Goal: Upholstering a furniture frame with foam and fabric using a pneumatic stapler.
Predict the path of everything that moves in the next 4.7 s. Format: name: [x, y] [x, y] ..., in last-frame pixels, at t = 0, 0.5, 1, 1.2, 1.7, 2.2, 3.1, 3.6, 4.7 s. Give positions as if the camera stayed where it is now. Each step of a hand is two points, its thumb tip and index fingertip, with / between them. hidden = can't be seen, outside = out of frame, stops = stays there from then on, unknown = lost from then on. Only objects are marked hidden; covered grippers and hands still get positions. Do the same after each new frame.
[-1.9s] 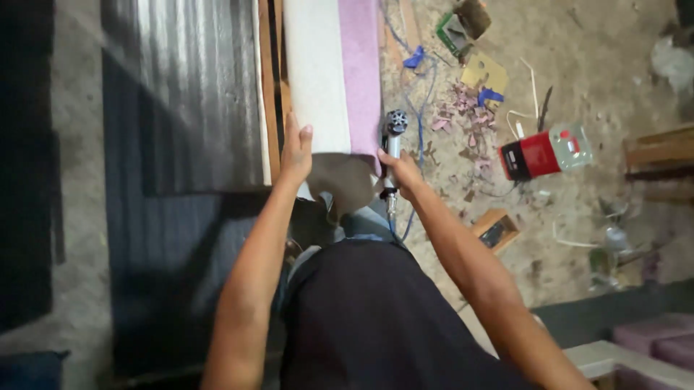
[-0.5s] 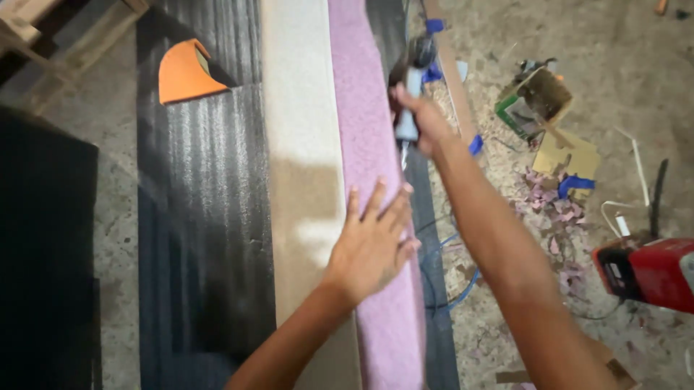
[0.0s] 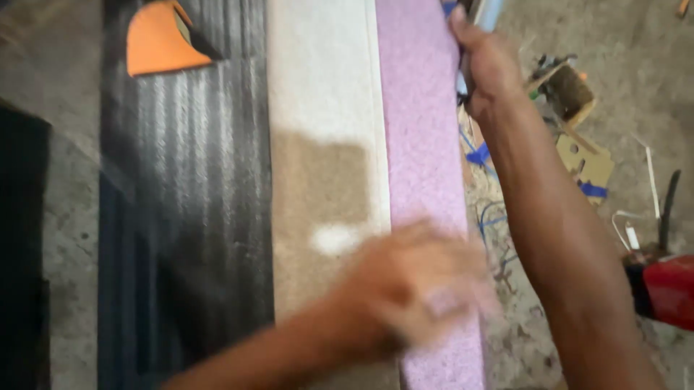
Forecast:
grey pneumatic staple gun: [483, 22] [454, 50] [456, 52] [446, 46] [416, 58] [462, 88] [436, 82] [438, 86] [464, 121]
right hand: [453, 13]/[443, 22] [429, 48]/[437, 51] [430, 56]/[435, 55] [425, 51]/[432, 47] [398, 65]/[400, 62] [467, 79]/[441, 85] [439, 78]/[429, 76] [440, 88]/[417, 85] [471, 111]/[440, 114]

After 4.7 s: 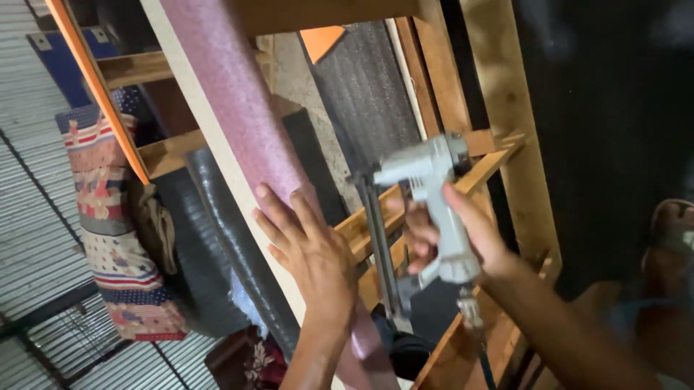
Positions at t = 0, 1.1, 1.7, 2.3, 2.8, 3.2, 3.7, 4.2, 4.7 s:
grey pneumatic staple gun: [432, 204] [455, 261] outside outside [414, 268] [378, 238] [384, 233] [429, 261] [424, 242]
left hand: [328, 232]/[294, 192] [356, 223]/[302, 183] outside/[318, 361] [335, 386]/[312, 346] [284, 250]/[266, 215] [317, 263]/[292, 225] [356, 252]/[318, 223] [341, 263]/[315, 232] [336, 256]/[312, 224]
right hand: [445, 186]/[393, 208] [440, 285]/[445, 282] outside outside [388, 282]/[395, 263] [356, 264]/[366, 229] [377, 255]/[384, 219] [439, 242]/[402, 275] [438, 231]/[403, 253]

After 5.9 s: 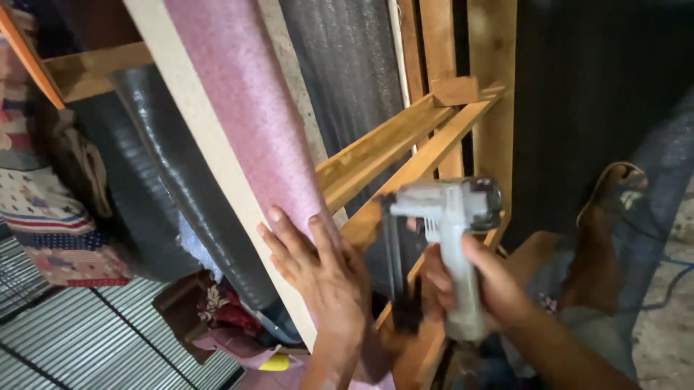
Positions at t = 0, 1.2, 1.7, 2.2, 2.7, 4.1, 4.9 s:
grey pneumatic staple gun: [447, 236] [461, 219] [395, 242] [387, 237] [427, 293] [531, 277] [485, 293]
left hand: [348, 248]/[314, 213] [349, 245]/[311, 210] [337, 269]/[311, 232] [358, 266]/[330, 231] [355, 272]/[335, 234] outside/[407, 389] unknown
right hand: [464, 240]/[418, 256] [463, 235]/[424, 234] [362, 272]/[379, 243] [376, 273]/[397, 221] [424, 321]/[420, 296] [510, 309]/[515, 300] [478, 329]/[482, 316]

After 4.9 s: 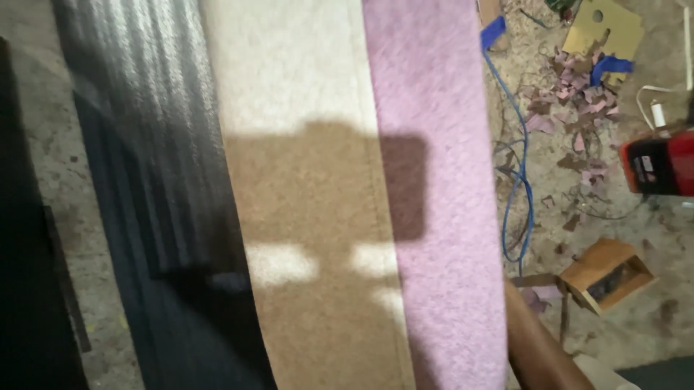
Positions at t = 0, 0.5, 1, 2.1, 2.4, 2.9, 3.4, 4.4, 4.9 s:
grey pneumatic staple gun: [458, 136] [466, 88] outside [495, 21] [472, 31] [428, 77] [428, 69] [448, 74] [437, 84]
right hand: [441, 246]/[436, 234] [455, 107]/[441, 109] outside [512, 4]/[467, 34] [480, 24]/[455, 36] [443, 96]/[425, 100] [428, 76]/[425, 85] [444, 69]/[454, 78] [463, 98]/[443, 106]

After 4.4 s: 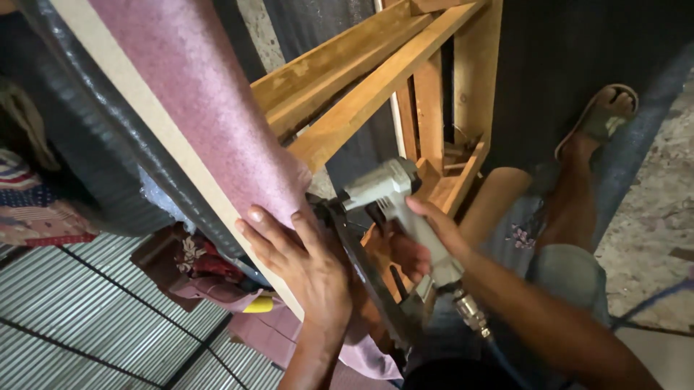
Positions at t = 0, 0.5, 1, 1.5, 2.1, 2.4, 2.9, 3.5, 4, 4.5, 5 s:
grey pneumatic staple gun: [399, 219] [377, 232] [385, 228] [423, 248] [410, 230] [483, 207] [490, 238] [479, 274] [466, 316] [420, 286] [402, 250]
left hand: [312, 238]/[292, 207] [247, 247]/[213, 218] [342, 255]/[302, 236] [334, 247]/[308, 235] [336, 241]/[311, 226] [367, 245]/[323, 218] [363, 385]/[367, 364] [300, 329]/[277, 317] [300, 330]/[272, 314] [230, 226]/[243, 182] [310, 277]/[277, 245]
right hand: [414, 199]/[391, 235] [360, 276]/[361, 262] [362, 272]/[364, 264] [442, 229]/[415, 276] [430, 206]/[406, 243] [486, 219]/[462, 216] [474, 258]/[473, 241] [476, 272]/[486, 261] [441, 304]/[459, 300] [403, 294]/[407, 275] [369, 281]/[385, 258]

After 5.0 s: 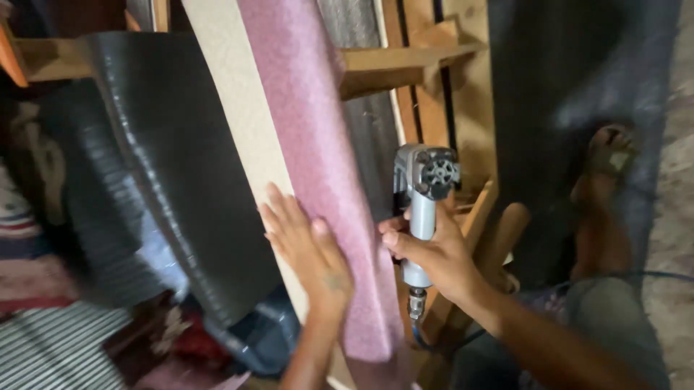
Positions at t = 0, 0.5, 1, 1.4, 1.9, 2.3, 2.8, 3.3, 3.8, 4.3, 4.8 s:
grey pneumatic staple gun: [425, 200] [435, 198] [481, 197] [449, 227] [449, 206] [428, 226] [461, 209] [594, 247] outside outside outside
left hand: [326, 223]/[293, 191] [381, 223]/[344, 183] [373, 216]/[352, 178] [378, 218]/[356, 178] [375, 214]/[358, 173] [290, 226]/[257, 203] [355, 243]/[326, 206] unknown
right hand: [390, 236]/[407, 217] [398, 235]/[406, 222] [497, 192]/[485, 230] [465, 221]/[446, 248] [460, 192]/[435, 223] [415, 257]/[413, 251] [442, 234]/[443, 235] [570, 291]/[556, 289] outside outside outside

